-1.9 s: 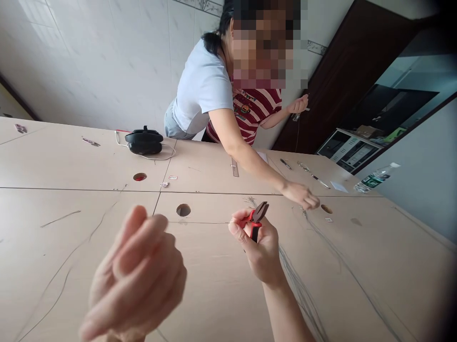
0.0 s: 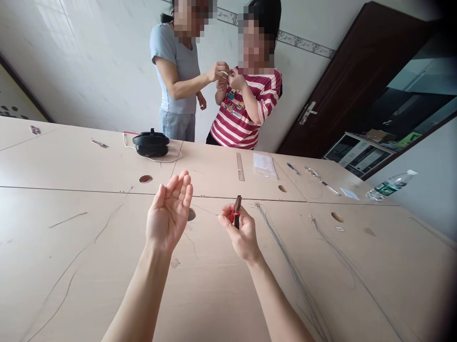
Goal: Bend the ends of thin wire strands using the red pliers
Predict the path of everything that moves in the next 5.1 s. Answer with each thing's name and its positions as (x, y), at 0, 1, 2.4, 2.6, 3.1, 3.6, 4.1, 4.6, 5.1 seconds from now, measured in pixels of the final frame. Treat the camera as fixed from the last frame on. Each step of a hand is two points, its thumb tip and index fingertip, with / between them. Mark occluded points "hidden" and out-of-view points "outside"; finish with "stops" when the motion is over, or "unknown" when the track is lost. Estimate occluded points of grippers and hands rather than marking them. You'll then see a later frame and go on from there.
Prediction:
red-handled pliers: (236, 212) (234, 213) (239, 219) (239, 221) (239, 224) (240, 224) (239, 223) (224, 220) (222, 222)
thin wire strand: (205, 210) (215, 220) (217, 226) (216, 227) (217, 227) (218, 226) (219, 222) (210, 208) (211, 209)
left hand: (166, 186)/(178, 180) (211, 212)/(209, 225) (207, 223)/(207, 230) (206, 225)/(205, 231) (210, 225)/(210, 235) (213, 221)/(212, 233) (214, 219)/(214, 228) (205, 209)/(205, 218) (209, 212)/(208, 220)
right hand: (221, 216)/(222, 212) (218, 217)/(219, 213) (221, 225)/(221, 225) (220, 227)/(220, 225) (221, 227)/(222, 228) (222, 226)/(222, 227) (224, 223)/(223, 221) (226, 231)/(220, 222) (226, 236)/(219, 225)

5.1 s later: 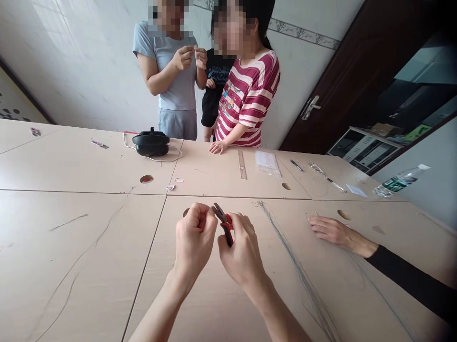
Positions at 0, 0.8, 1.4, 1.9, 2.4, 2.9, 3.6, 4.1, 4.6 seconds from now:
red-handled pliers: (225, 223) (225, 224) (230, 220) (231, 221) (232, 220) (232, 219) (232, 218) (233, 219) (243, 215)
thin wire strand: (213, 210) (215, 211) (219, 210) (218, 211) (219, 212) (219, 211) (219, 212) (222, 211) (224, 212)
left hand: (211, 214)/(210, 222) (213, 215)/(212, 223) (216, 213)/(214, 232) (214, 211)/(203, 235) (213, 212)/(203, 236) (212, 212)/(203, 235) (211, 212)/(202, 234) (220, 210)/(221, 221) (221, 214)/(218, 225)
right hand: (229, 238)/(221, 227) (227, 232)/(227, 237) (234, 228)/(231, 233) (236, 229)/(232, 233) (236, 226)/(233, 231) (236, 225)/(233, 230) (237, 225)/(232, 227) (239, 226)/(233, 228) (231, 221)/(227, 217)

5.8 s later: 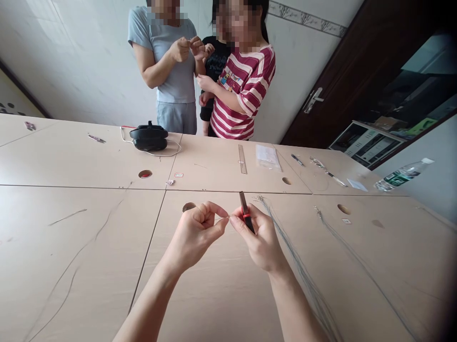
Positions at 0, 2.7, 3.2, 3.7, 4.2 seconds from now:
red-handled pliers: (246, 213) (252, 225) (260, 217) (245, 222) (245, 225)
thin wire strand: (229, 218) (206, 238) (233, 228) (207, 219) (208, 222)
right hand: (232, 216)/(234, 226) (240, 222)/(248, 235) (245, 216)/(250, 227) (231, 221)/(238, 234) (232, 222)/(237, 233)

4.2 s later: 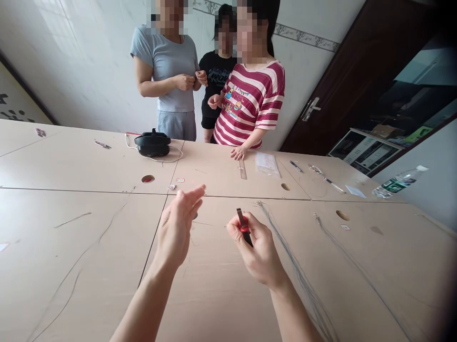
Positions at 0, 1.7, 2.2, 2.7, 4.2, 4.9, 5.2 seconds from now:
red-handled pliers: (243, 227) (250, 227) (284, 209) (248, 233) (249, 221) (251, 224) (242, 231)
thin wire strand: (208, 224) (213, 236) (232, 242) (208, 255) (229, 225) (216, 225) (210, 223)
left hand: (182, 191)/(202, 191) (157, 256)/(163, 318) unknown
right hand: (231, 224)/(236, 235) (236, 223)/(241, 236) (269, 208)/(270, 216) (234, 230)/(240, 241) (238, 218)/(240, 229) (238, 219)/(239, 230) (230, 226)/(232, 236)

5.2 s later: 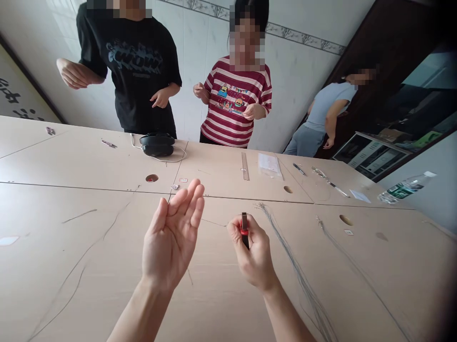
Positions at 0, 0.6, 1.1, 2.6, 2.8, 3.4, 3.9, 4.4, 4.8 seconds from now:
red-handled pliers: (244, 231) (241, 236) (241, 236) (231, 229) (227, 230) (224, 231) (225, 232) (227, 228) (228, 226)
thin wire strand: (214, 222) (213, 230) (224, 232) (213, 218) (212, 219) (213, 217) (214, 217) (217, 217) (219, 220)
left hand: (166, 198)/(186, 191) (196, 203)/(216, 208) (217, 227)/(217, 243) (207, 217)/(207, 231) (206, 217)/(204, 231) (209, 223)/(208, 232) (209, 226)/(210, 231) (211, 223)/(215, 232) (210, 228)/(217, 232)
right hand: (232, 225)/(234, 236) (231, 231)/(231, 240) (232, 230)/(231, 238) (233, 237)/(226, 229) (230, 243)/(224, 235) (228, 245)/(222, 240) (227, 243)/(225, 245) (229, 239)/(228, 243) (232, 236)/(228, 239)

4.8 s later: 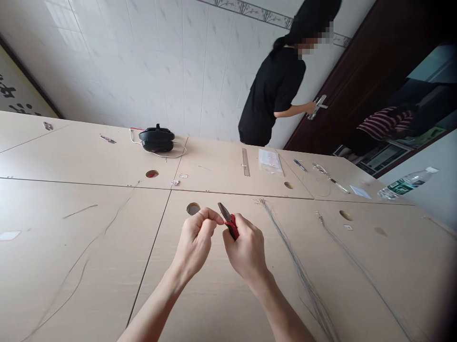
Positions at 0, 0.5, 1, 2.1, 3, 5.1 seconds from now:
red-handled pliers: (229, 221) (231, 221) (232, 219) (232, 218) (251, 213) (242, 227)
thin wire strand: (220, 215) (220, 212) (220, 212) (220, 212) (229, 216) (181, 286)
left hand: (211, 223)/(219, 227) (217, 212)/(222, 228) (219, 212)/(222, 229) (219, 212)/(222, 229) (218, 214)/(220, 224) (156, 284)/(162, 261)
right hand: (233, 231)/(229, 234) (234, 230)/(229, 232) (233, 228)/(232, 231) (233, 226)/(234, 230) (240, 213)/(238, 219) (229, 231)/(237, 240)

